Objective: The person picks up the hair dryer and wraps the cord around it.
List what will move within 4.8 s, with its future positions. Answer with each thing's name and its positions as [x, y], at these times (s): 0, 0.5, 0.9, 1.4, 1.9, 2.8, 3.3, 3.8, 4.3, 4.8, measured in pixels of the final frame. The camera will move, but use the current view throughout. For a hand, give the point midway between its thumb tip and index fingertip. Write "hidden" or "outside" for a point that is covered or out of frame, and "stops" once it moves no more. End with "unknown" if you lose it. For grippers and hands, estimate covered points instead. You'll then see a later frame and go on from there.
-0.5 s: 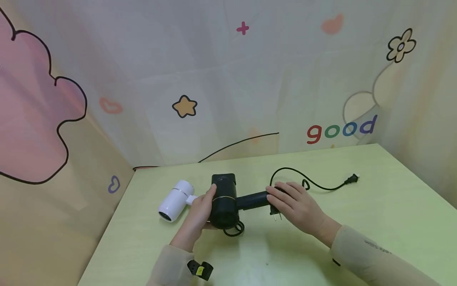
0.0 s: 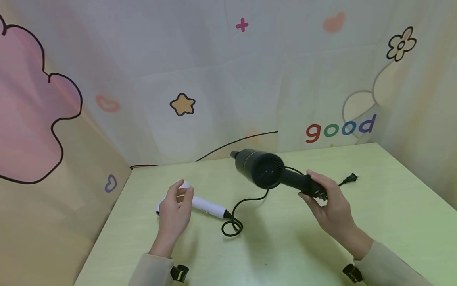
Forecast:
black hair dryer: [273, 171] [309, 144] [322, 137] [325, 138] [323, 148] [311, 149] [309, 147] [310, 147] [312, 150] [314, 155]
left hand: [193, 181] [182, 187] [178, 189] [178, 194] stops
right hand: [304, 182] [323, 175] [328, 171] [333, 163] [334, 164] [329, 161] [326, 161] [328, 160] [327, 166] [325, 172]

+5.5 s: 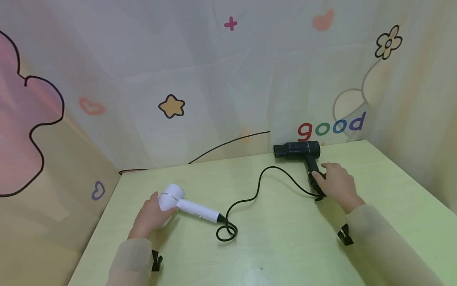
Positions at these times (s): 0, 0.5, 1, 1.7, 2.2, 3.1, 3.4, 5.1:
white hair dryer with black cord: [178, 203] [178, 204] [177, 206] [180, 200] [185, 198] [190, 201] [187, 199] [212, 231]
left hand: [173, 197] [175, 199] [172, 201] [173, 195] [177, 193] [185, 203] [182, 201] [206, 224]
right hand: [314, 167] [294, 180] [280, 191] [270, 196] [254, 202] [252, 211] [252, 220] [249, 228]

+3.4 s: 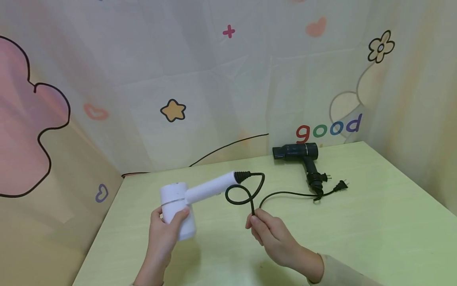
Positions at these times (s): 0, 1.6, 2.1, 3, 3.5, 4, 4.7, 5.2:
white hair dryer with black cord: [188, 199] [212, 230] [220, 247] [217, 244] [207, 232] [195, 222] [181, 210] [180, 206]
left hand: [184, 201] [207, 223] [214, 230] [210, 228] [198, 221] [185, 215] [175, 207] [174, 204]
right hand: [251, 218] [249, 227] [255, 206] [249, 204] [250, 211] [245, 226] [243, 250] [241, 249]

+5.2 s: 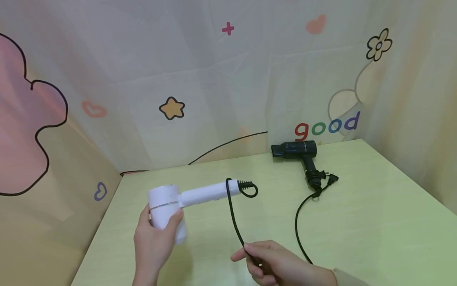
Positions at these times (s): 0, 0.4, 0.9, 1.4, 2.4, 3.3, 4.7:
white hair dryer with black cord: [180, 203] [185, 203] [190, 204] [194, 208] [201, 219] [206, 222] [193, 213]
left hand: [173, 201] [178, 201] [185, 202] [187, 203] [191, 209] [195, 213] [183, 208]
right hand: [240, 246] [239, 245] [239, 241] [249, 232] [264, 202] [270, 189] [269, 215]

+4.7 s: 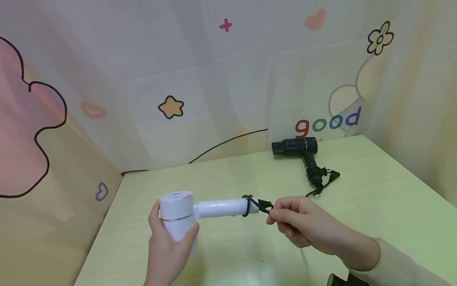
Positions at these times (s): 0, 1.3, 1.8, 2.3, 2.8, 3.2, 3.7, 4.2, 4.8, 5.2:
white hair dryer with black cord: [194, 213] [193, 212] [191, 211] [188, 208] [187, 207] [188, 208] [186, 208] [192, 210] [193, 210] [198, 216]
right hand: [270, 214] [256, 217] [250, 221] [246, 234] [245, 237] [255, 241] [259, 247] [259, 242] [263, 239] [266, 228]

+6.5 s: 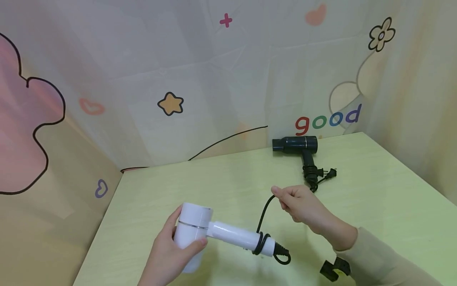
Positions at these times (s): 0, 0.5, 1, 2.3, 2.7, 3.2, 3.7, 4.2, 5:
white hair dryer with black cord: [209, 231] [203, 217] [202, 209] [165, 202] [157, 200] [179, 202] [213, 229] [221, 243] [209, 216]
left hand: [200, 215] [192, 208] [191, 204] [155, 201] [150, 199] [169, 200] [200, 214] [211, 222] [198, 205]
right hand: [277, 195] [272, 209] [265, 212] [294, 213] [294, 220] [288, 217] [292, 203] [296, 191] [305, 180]

